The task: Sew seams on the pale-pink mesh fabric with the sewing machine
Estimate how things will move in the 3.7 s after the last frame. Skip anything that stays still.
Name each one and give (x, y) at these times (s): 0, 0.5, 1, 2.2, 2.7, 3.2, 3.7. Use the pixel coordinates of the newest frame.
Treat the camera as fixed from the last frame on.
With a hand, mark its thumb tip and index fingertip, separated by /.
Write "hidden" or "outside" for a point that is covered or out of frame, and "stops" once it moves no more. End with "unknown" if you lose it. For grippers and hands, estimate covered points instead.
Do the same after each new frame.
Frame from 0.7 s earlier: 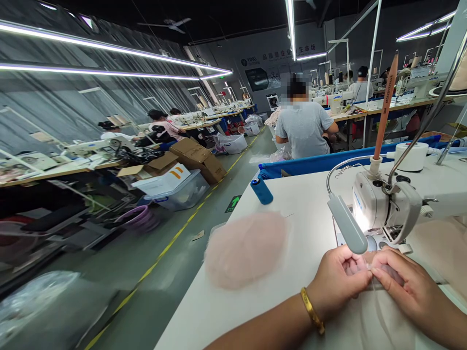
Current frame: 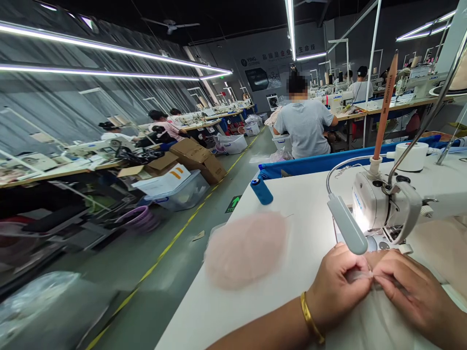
pale-pink mesh fabric piece: (373, 292) (379, 297) stops
left hand: (368, 281)/(366, 283) (371, 291)/(374, 303) (374, 290)/(378, 296) (372, 281)/(373, 289) (372, 287)/(372, 294) (381, 293)/(376, 295) (391, 283)/(368, 293)
right hand: (383, 278)/(379, 286) (401, 306)/(374, 303) (400, 306)/(380, 309) (387, 291)/(383, 302) (392, 292)/(380, 295) (391, 289)/(392, 300) (383, 274)/(382, 279)

